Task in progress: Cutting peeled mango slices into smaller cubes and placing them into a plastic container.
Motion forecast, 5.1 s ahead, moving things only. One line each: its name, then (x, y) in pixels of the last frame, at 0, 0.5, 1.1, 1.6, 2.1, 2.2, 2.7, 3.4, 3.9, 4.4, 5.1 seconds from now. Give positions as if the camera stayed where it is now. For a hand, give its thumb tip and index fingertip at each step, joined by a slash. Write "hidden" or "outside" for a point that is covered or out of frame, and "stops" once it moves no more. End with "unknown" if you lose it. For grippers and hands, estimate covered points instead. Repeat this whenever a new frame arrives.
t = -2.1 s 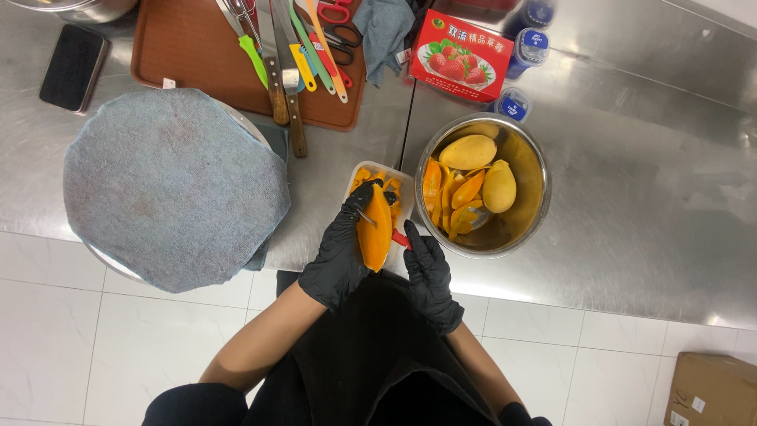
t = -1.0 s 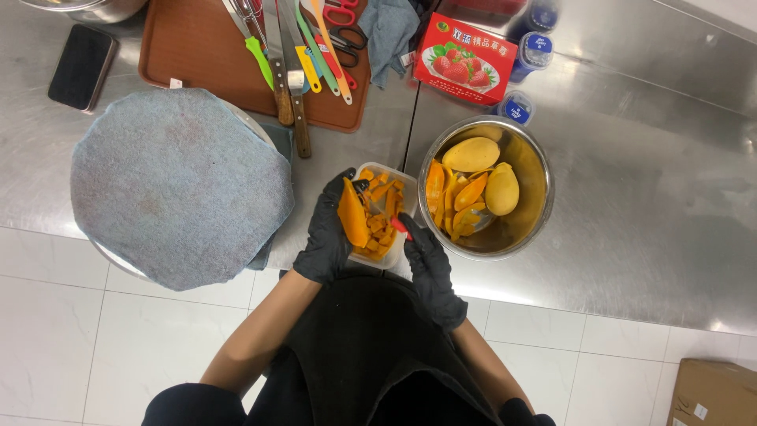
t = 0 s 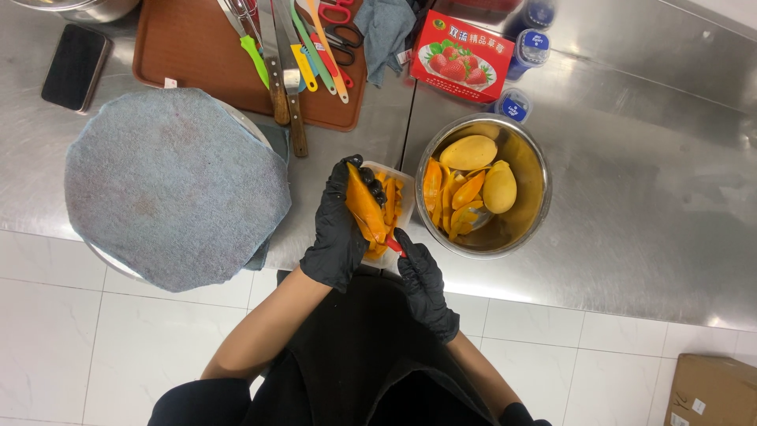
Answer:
red-handled paring knife: (392, 243) (398, 235) (390, 226) (385, 220) (401, 234) (400, 237) (398, 239) (392, 242) (395, 236) (391, 247) (388, 250)
large peeled mango slice: (364, 206) (375, 224) (380, 230) (366, 232) (364, 225) (365, 225) (367, 231) (359, 231) (365, 235) (363, 231) (358, 231)
left hand: (341, 169)/(357, 164) (352, 184)/(373, 184) (345, 200)/(381, 193) (367, 217)/(371, 198) (376, 233)/(379, 217) (379, 235)/(382, 219) (364, 218)/(379, 214) (335, 203)/(364, 202) (337, 199)/(375, 207) (336, 195)/(380, 205) (323, 193)/(371, 204)
right hand: (400, 261)/(400, 232) (401, 253)/(403, 224) (402, 255)/(403, 224) (402, 249)/(398, 230) (417, 258)/(416, 233) (418, 261)/(416, 234) (416, 268)/(413, 233) (408, 266)/(404, 237) (410, 261)/(409, 232) (404, 271)/(403, 243) (403, 276)/(400, 246)

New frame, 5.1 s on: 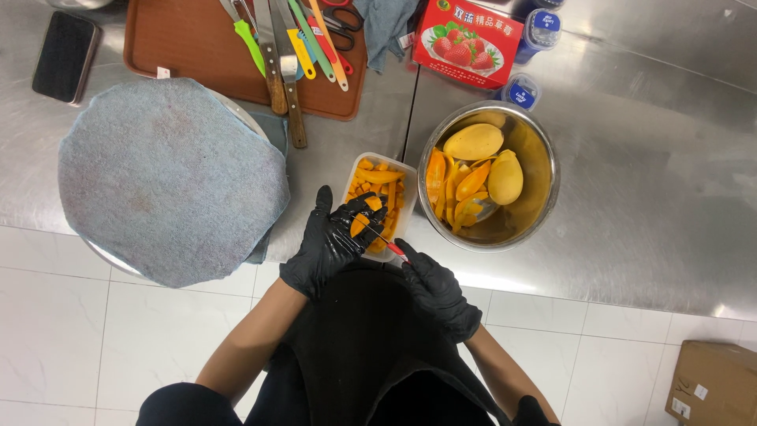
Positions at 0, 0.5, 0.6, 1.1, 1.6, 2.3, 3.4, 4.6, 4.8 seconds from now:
red-handled paring knife: (389, 245) (387, 247) (387, 246) (404, 236) (435, 230) (430, 234) (406, 234) (395, 240) (397, 242)
long mango strip: (378, 175) (378, 175) (378, 175) hidden hidden (402, 222) (375, 224) (364, 227) (371, 226)
left hand: (322, 186)/(372, 197) (326, 185)/(381, 196) (327, 187)/(381, 196) (330, 183)/(367, 181) (383, 191)/(389, 170) (390, 210)/(399, 209) (374, 214)/(379, 207) (366, 224)/(370, 216) (370, 225)/(374, 218)
right hand: (405, 271)/(401, 240) (401, 275)/(400, 244) (401, 276)/(399, 244) (413, 267)/(413, 238) (439, 259)/(443, 235) (438, 261)/(442, 235) (419, 261)/(419, 231) (406, 265)/(408, 237) (409, 269)/(410, 240)

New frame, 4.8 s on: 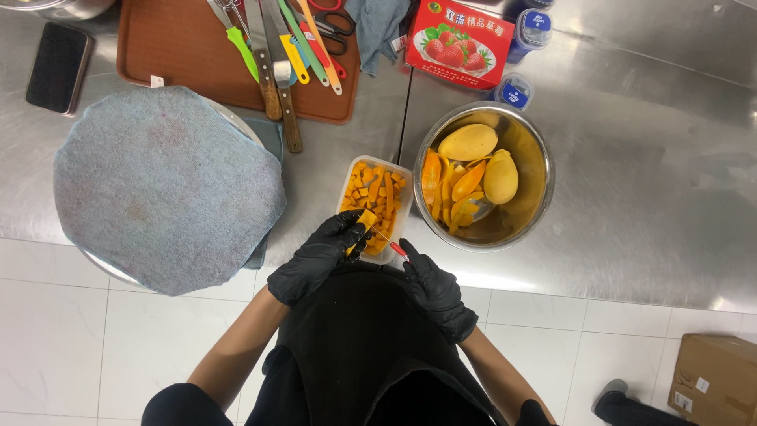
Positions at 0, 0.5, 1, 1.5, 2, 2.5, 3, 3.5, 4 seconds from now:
left hand: (364, 228)/(368, 220) (366, 231)/(374, 224) (353, 227)/(359, 211) (370, 238)/(381, 222) (355, 231)/(364, 219) (355, 222)/(364, 208) (356, 228)/(368, 211) (345, 223)/(353, 207) (357, 229)/(367, 210)

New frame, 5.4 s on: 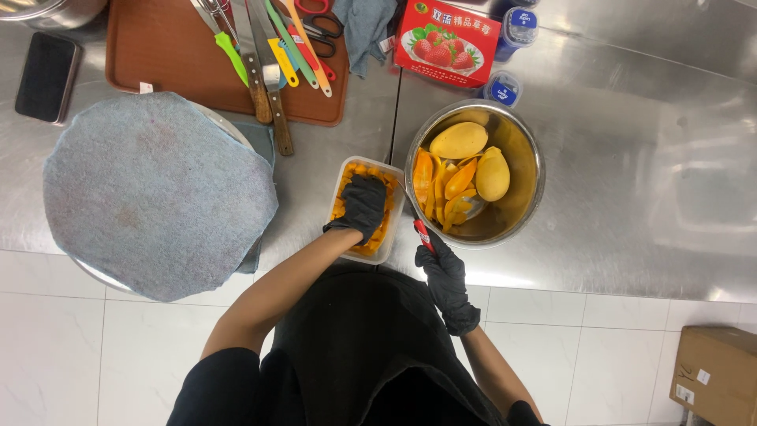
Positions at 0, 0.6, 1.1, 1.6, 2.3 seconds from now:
red-handled paring knife: (418, 221) (418, 222) (406, 231) (391, 232) (391, 238)
thin curved mango strip: hidden hidden (377, 220) (370, 241) (362, 225)
left hand: (372, 196)/(367, 180) (383, 205)/(380, 196) (375, 217)/(383, 207) (369, 236)/(376, 223) (358, 222)/(367, 217)
right hand: (424, 254)/(425, 231) (426, 259)/(427, 234) (417, 258)/(420, 234) (403, 254)/(403, 227) (402, 261)/(402, 233)

